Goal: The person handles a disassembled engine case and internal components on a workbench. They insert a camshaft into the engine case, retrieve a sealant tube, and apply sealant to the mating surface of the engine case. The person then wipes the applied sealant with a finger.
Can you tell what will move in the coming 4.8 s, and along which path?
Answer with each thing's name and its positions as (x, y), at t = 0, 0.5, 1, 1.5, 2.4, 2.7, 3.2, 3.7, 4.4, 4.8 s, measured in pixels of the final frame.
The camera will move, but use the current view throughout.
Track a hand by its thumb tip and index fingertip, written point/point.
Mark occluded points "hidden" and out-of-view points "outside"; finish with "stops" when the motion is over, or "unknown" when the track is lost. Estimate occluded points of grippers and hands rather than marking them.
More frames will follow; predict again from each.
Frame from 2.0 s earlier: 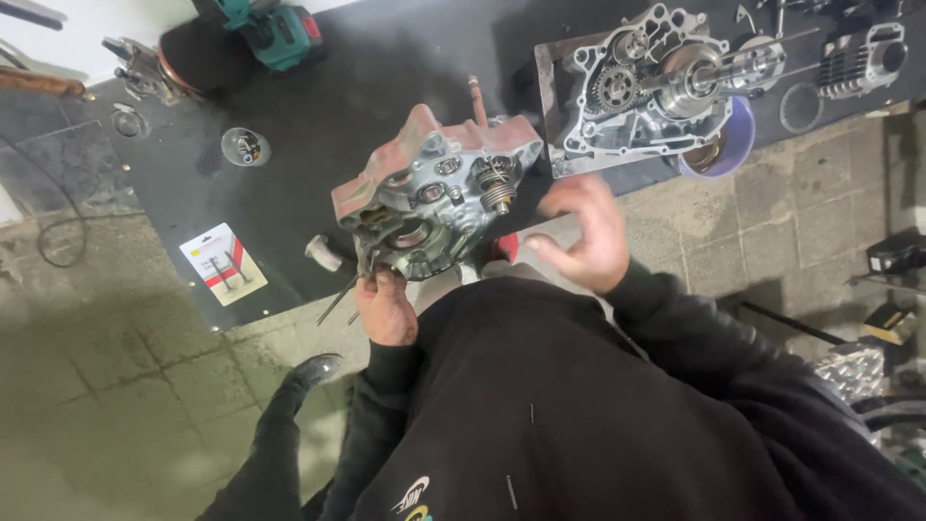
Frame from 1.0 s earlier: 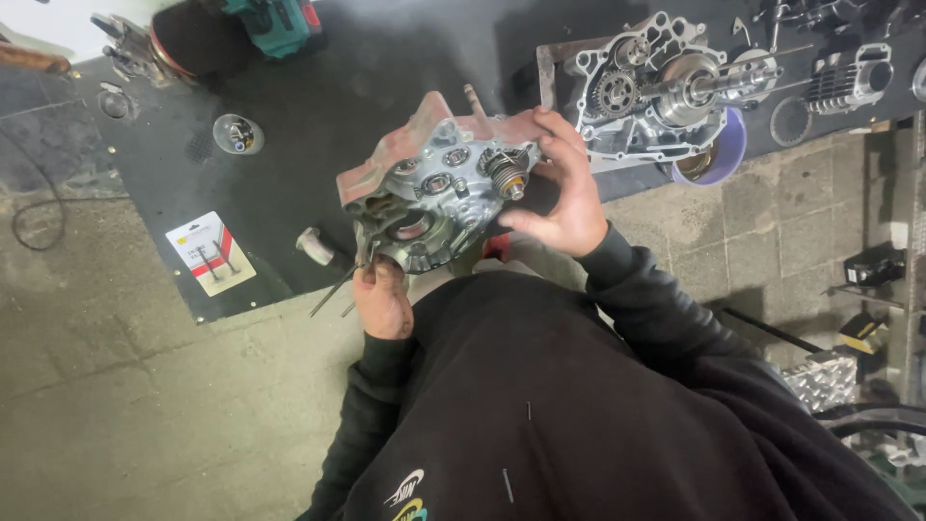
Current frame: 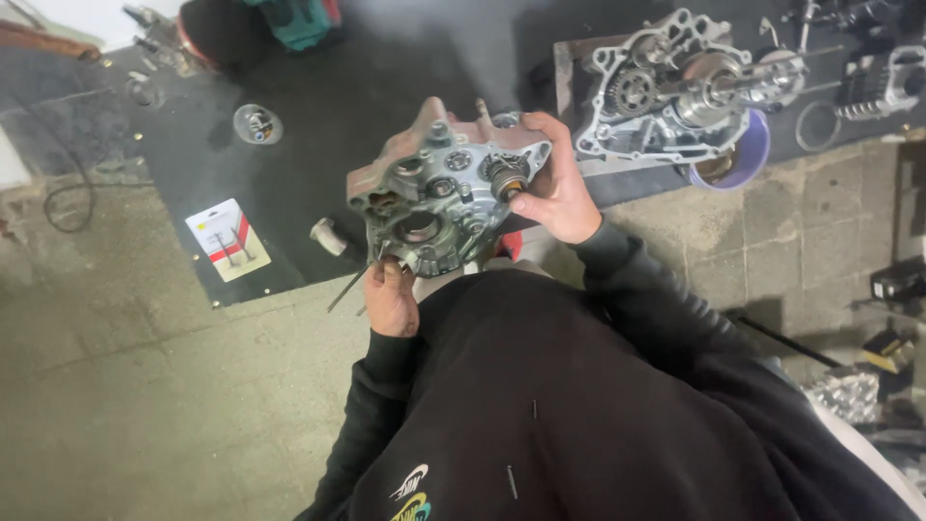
silver crankcase half with two long studs: (438, 192) (395, 164) (389, 126) (398, 123) (311, 215) hidden hidden hidden hidden hidden
left hand: (387, 266)/(393, 263) (344, 208)/(322, 180) (349, 167)/(327, 139) (356, 162)/(329, 134) (462, 313)/(469, 305) unknown
right hand: (513, 206)/(526, 117) (467, 194)/(473, 127) (457, 153)/(467, 96) (463, 157)/(467, 101) (512, 302)/(519, 304) (554, 264)/(554, 269) (696, 279)/(689, 285) (896, 304)/(879, 308) outside outside

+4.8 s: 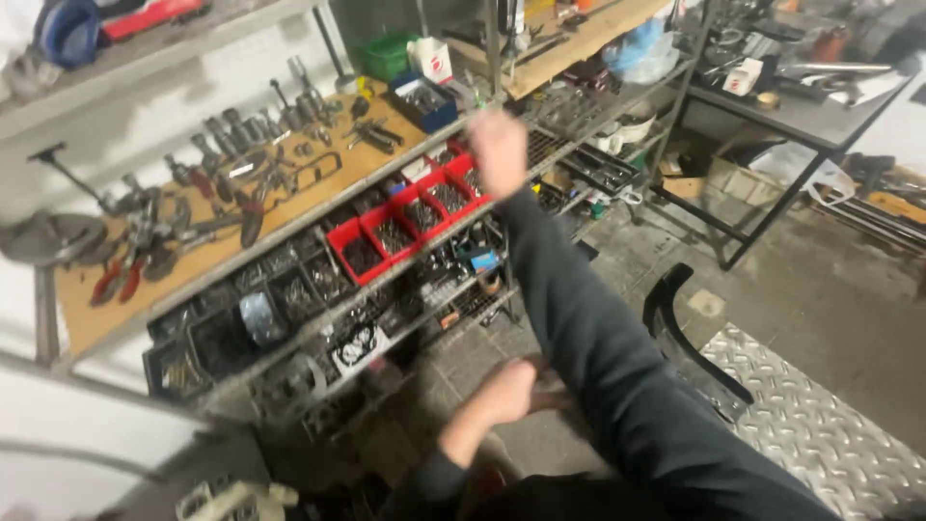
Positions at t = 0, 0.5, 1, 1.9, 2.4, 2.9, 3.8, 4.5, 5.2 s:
red-handled caulking gun with sealant cartridge: (511, 22) (511, 22) (590, 46) (772, 385) outside outside outside outside outside
small clear plastic bag: hidden hidden hidden (602, 377) (399, 517) outside outside outside outside
left hand: (550, 394)/(551, 370) (545, 329)/(540, 320) (502, 321)/(503, 310) (595, 401)/(637, 370) outside outside outside outside outside
right hand: (479, 151)/(475, 152) (534, 59)/(539, 50) (565, 98)/(586, 78) (694, 358)/(811, 361) outside outside outside outside outside

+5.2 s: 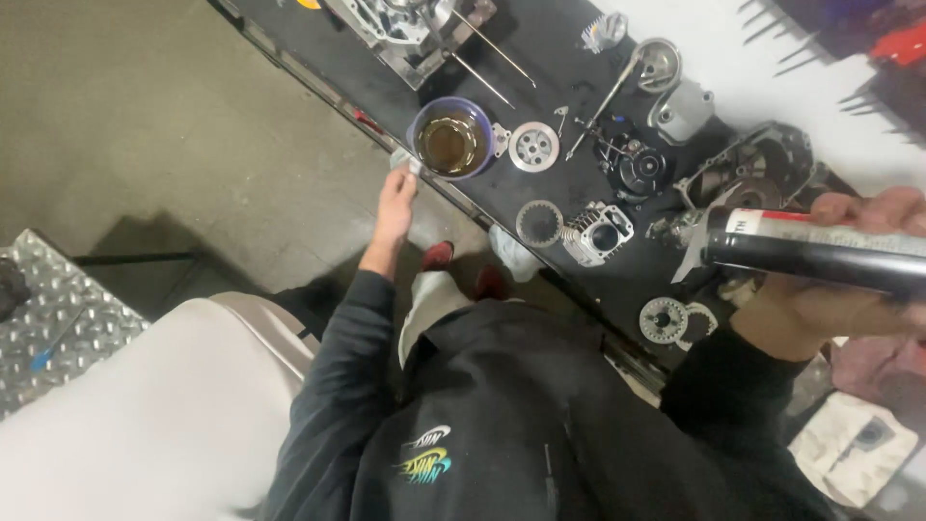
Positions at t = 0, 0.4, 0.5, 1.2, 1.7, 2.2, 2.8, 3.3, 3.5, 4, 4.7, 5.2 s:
red-handled caulking gun with sealant cartridge: (832, 252) (815, 276) (807, 266) (772, 229) (792, 184) (745, 187) (727, 201) (730, 207) (725, 201) (716, 199) (698, 213) (652, 174)
translucent conical sealant nozzle: (408, 164) (422, 146) (422, 141) (468, 133) (468, 159) (463, 148) stops
small clear plastic bag: (693, 243) (683, 238) (670, 225) (628, 174) (640, 105) (607, 111) (617, 158) (621, 159) (617, 142) (574, 102) (494, 201) (481, 176)
left hand: (414, 178)/(420, 175) (417, 151)/(426, 155) (418, 146)/(428, 150) (466, 135)/(472, 141) (464, 170)/(467, 155) (472, 169)/(470, 128) (589, 220)/(584, 177) (586, 209)/(578, 186) (582, 164)/(571, 152) (536, 92)/(537, 91) (487, 187)/(486, 186) (555, 215)/(566, 137)
right hand: outside/(923, 240) (911, 345)/(900, 269) (892, 339)/(884, 262) (829, 288)/(844, 211) (795, 224)/(832, 164) (741, 205)/(752, 153) (734, 230)/(734, 172) (747, 236)/(739, 181) (745, 224)/(732, 175) (751, 217)/(711, 166) (733, 230)/(709, 190) (681, 196)/(657, 161)

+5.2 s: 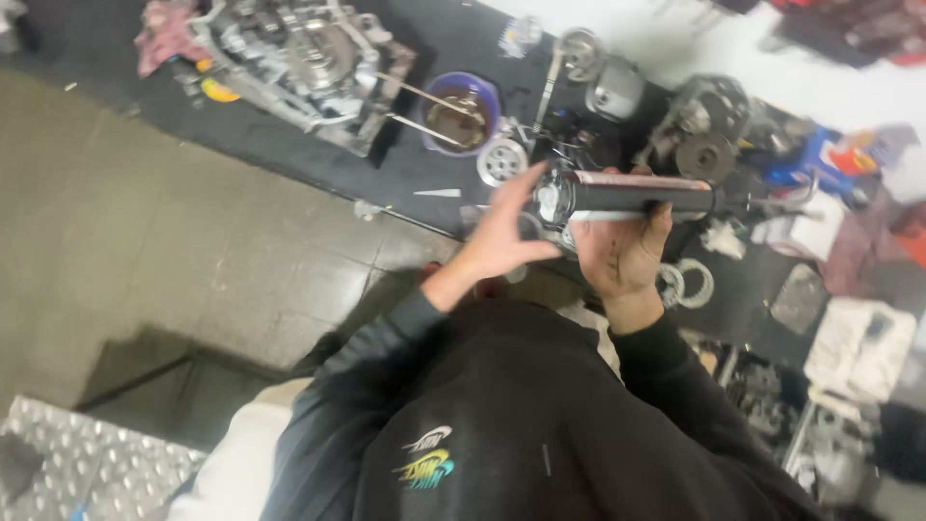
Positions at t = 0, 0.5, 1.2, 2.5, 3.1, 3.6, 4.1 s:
red-handled caulking gun with sealant cartridge: (637, 195) (523, 202) (573, 162) (443, 231) (265, 287) (218, 243) (198, 238)
left hand: (554, 248)/(543, 173) (541, 208)/(544, 163) (583, 166)/(572, 138) (492, 238)/(463, 195) (320, 271)/(299, 257) (263, 235)/(246, 225) (245, 230)/(230, 221)
right hand: (670, 211)/(638, 182) (592, 297)/(580, 282) (617, 239)/(573, 260) (553, 187)/(516, 191) (561, 114)/(547, 83) (423, 54)/(399, 39) (391, 14)/(364, 2)

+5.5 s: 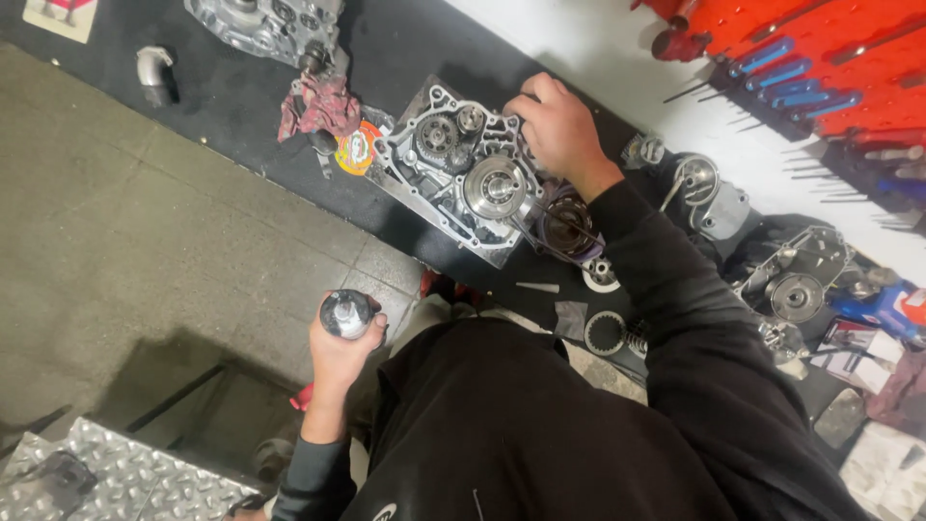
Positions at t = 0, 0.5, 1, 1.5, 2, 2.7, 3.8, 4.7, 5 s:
red-handled caulking gun with sealant cartridge: (344, 321) (347, 319) (350, 313) (356, 318) (360, 329) (199, 324) (53, 259) (124, 236) (180, 223)
left hand: (383, 316)/(366, 306) (384, 318)/(368, 309) (387, 312)/(370, 304) (390, 310)/(370, 303) (391, 319)/(369, 311) (239, 318)/(215, 306) (99, 272)/(89, 255) (164, 263)/(177, 221) (209, 258)/(242, 233)
right hand: (527, 123)/(509, 113) (530, 122)/(512, 114) (529, 128)/(511, 117) (524, 132)/(506, 124) (519, 126)/(501, 114) (624, 263)/(642, 206) (371, 294)/(428, 271) (362, 305)/(419, 290) (367, 316)/(427, 304)

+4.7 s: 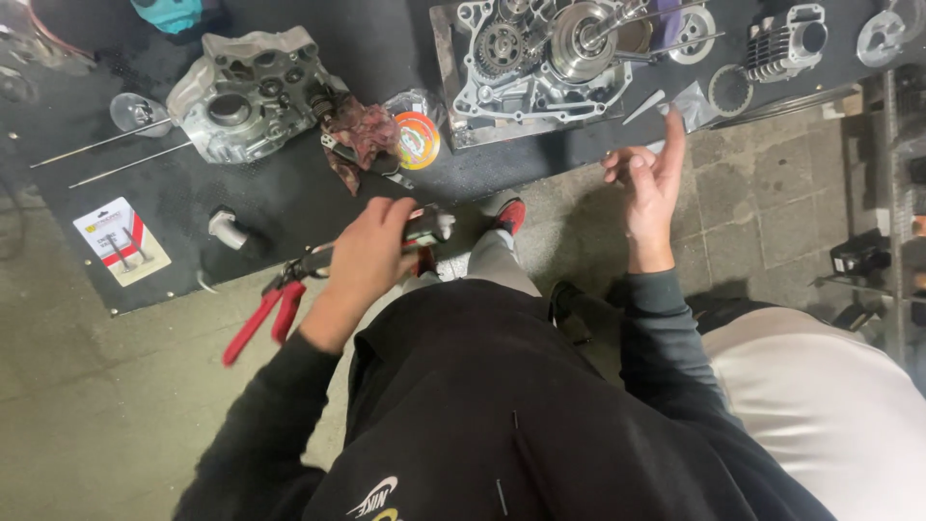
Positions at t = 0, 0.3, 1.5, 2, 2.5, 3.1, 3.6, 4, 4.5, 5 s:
red-handled caulking gun with sealant cartridge: (369, 246) (369, 228) (368, 222) (372, 219) (375, 220) (376, 226) (383, 229) (374, 245) (351, 261) (378, 260)
left hand: (411, 252)/(405, 199) (412, 242)/(424, 201) (417, 232)/(419, 200) (417, 229)/(420, 200) (419, 230)/(422, 200) (421, 237)/(422, 205) (433, 239)/(437, 202) (433, 253)/(428, 203) (409, 280)/(413, 220) (430, 295)/(442, 238)
right hand: (633, 154)/(668, 106) (648, 158)/(690, 112) unknown

